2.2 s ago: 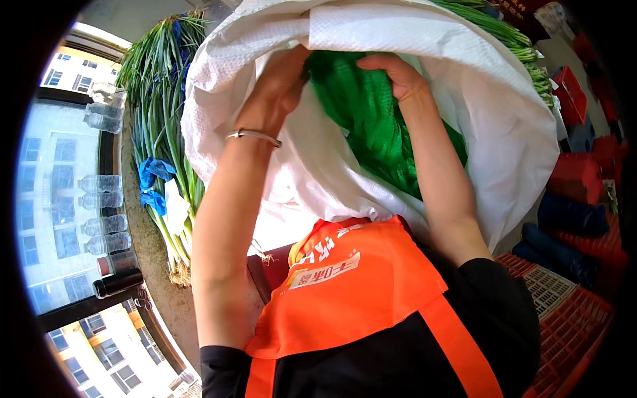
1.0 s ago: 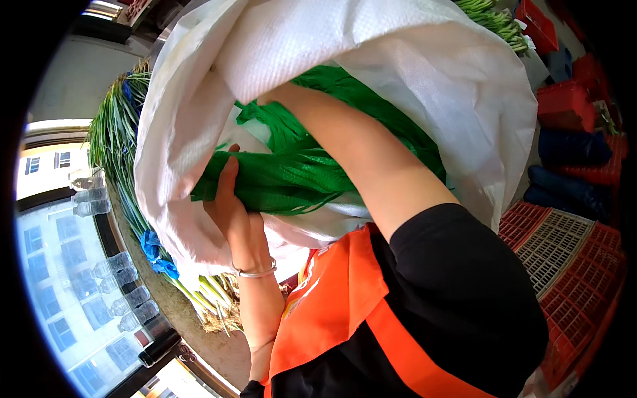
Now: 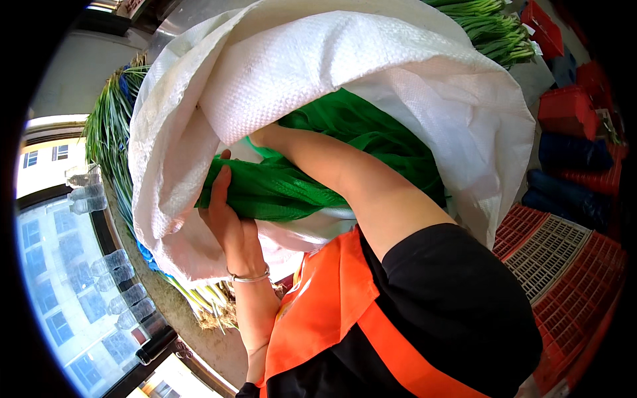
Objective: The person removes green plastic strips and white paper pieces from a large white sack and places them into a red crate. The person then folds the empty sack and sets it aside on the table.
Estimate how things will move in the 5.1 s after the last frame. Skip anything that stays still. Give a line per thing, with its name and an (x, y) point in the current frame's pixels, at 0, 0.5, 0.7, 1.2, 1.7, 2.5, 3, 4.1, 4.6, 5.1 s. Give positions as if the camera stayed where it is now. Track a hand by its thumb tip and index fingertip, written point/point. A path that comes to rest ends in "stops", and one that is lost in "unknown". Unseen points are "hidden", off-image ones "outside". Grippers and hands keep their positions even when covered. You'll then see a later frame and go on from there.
large white woven sack: (323, 124) (323, 124) (323, 124) (323, 124) (330, 135) (295, 129) stops
large bundle of green mesh strips with white labels: (318, 169) (302, 167) (305, 172) (320, 179) (305, 160) (302, 158) (293, 159) (297, 165) (296, 160) (302, 159)
left hand: (227, 172)/(211, 157) (228, 163)/(216, 155) (220, 157)/(216, 144) (205, 153)/(214, 141) (213, 146)/(214, 132) (225, 145)/(221, 131) (224, 143)/(219, 131) (223, 145)/(217, 134) (224, 149)/(215, 138) (219, 139)/(216, 132)
right hand: (253, 132)/(256, 111) (274, 110)/(278, 99) (255, 147)/(247, 131) (260, 186)/(234, 167) (256, 49)/(235, 46) (260, 64)/(262, 63) (269, 74)/(270, 67) (269, 73)/(268, 55) (252, 72)/(255, 58) (294, 122)/(283, 99)

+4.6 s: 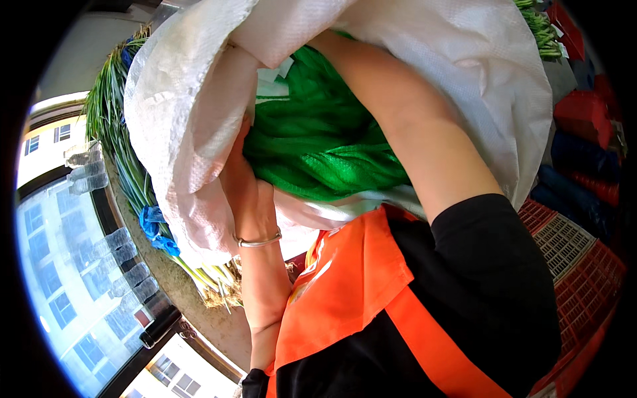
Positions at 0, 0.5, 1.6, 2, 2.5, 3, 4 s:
large bundle of green mesh strips with white labels: (318, 134) (328, 134) (324, 122) (320, 128) (320, 134) (344, 138) (357, 76)
left hand: (244, 119)/(231, 108) (236, 109)/(231, 101) (256, 137)/(222, 133) (256, 139)/(238, 130) (260, 139)/(236, 134) (229, 118)/(218, 113) (271, 81)/(262, 75)
right hand: (270, 40)/(273, 26) (322, 93)/(309, 67) (285, 46)/(287, 37) (293, 48)/(291, 35) (288, 60)/(283, 43) (345, 105)/(334, 57) outside

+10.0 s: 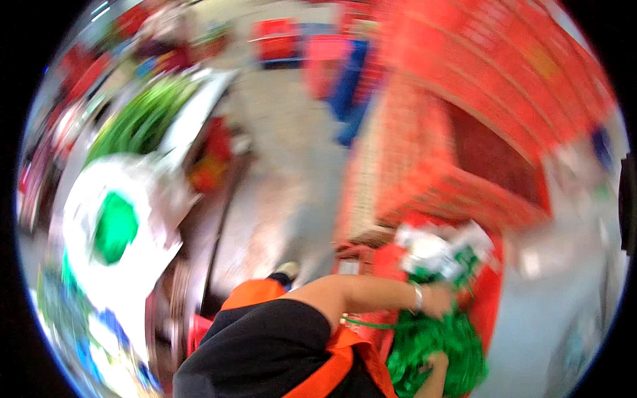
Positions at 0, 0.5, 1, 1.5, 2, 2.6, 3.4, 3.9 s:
large white woven sack: (124, 229) (124, 229) (110, 234) (129, 220) (93, 226) (81, 228) (83, 233) (86, 229)
large bundle of green mesh strips with white labels: (438, 323) (342, 372) hidden hidden hidden hidden hidden hidden
smaller bundle of green mesh strips with white labels: (115, 227) (115, 227) (115, 227) (121, 220) (143, 233) (131, 244) (128, 238) (124, 222)
left hand: (440, 320)/(442, 307) (243, 264)/(246, 256) (111, 244)/(112, 239) (97, 240)/(92, 230) (68, 238)/(65, 233) (66, 231)/(62, 230) (67, 234)/(63, 233) (65, 220)/(65, 217)
right hand: (428, 351)/(431, 350) (418, 302)/(413, 284) (140, 258)/(136, 255) (123, 233)/(126, 233) (101, 243)/(100, 225) (101, 222)/(102, 206) (100, 228)/(99, 214) (99, 237)/(96, 229)

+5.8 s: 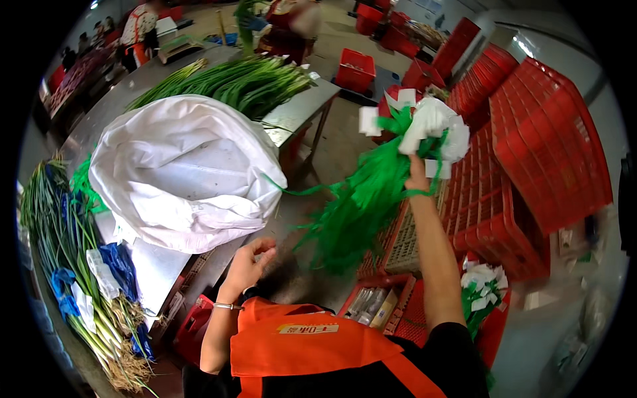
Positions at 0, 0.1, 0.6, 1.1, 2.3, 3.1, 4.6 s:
smaller bundle of green mesh strips with white labels: (378, 189) (392, 190) (376, 199) (363, 185) (332, 212) (342, 189) (393, 160)
left hand: (267, 249)/(267, 241) (271, 247)/(271, 239) (303, 213)/(308, 208) (343, 230)/(342, 236) (320, 199)/(322, 183) (352, 156)/(354, 141) (450, 37)/(461, 48)
right hand: (404, 149)/(403, 142) (412, 160)/(410, 151) (417, 160)/(424, 156) (362, 181)/(376, 170) (326, 216)/(330, 197) (384, 215)/(389, 210) (378, 209)/(369, 205)

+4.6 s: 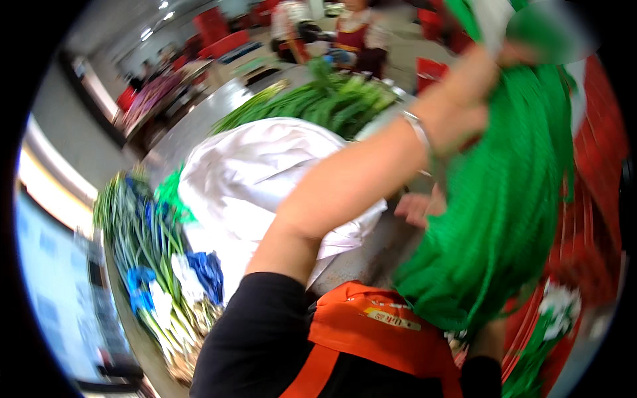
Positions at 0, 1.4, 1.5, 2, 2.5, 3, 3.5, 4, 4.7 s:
smaller bundle of green mesh strips with white labels: (498, 189) (452, 257) (477, 266) (522, 368) (513, 375) (505, 358) (496, 358) (541, 342) hidden
left hand: (537, 57)/(546, 66) (497, 134)/(510, 147) (541, 150)/(552, 164) (593, 324)/(590, 326) (558, 320)/(563, 312) (549, 326)/(556, 306) (542, 326)/(543, 313) (485, 307)/(485, 305) (348, 229)/(348, 220)
right hand: (475, 230)/(466, 226) (403, 365)/(417, 346) (415, 376)/(430, 358) outside outside outside outside (526, 359)/(531, 358) (467, 223)/(462, 219)

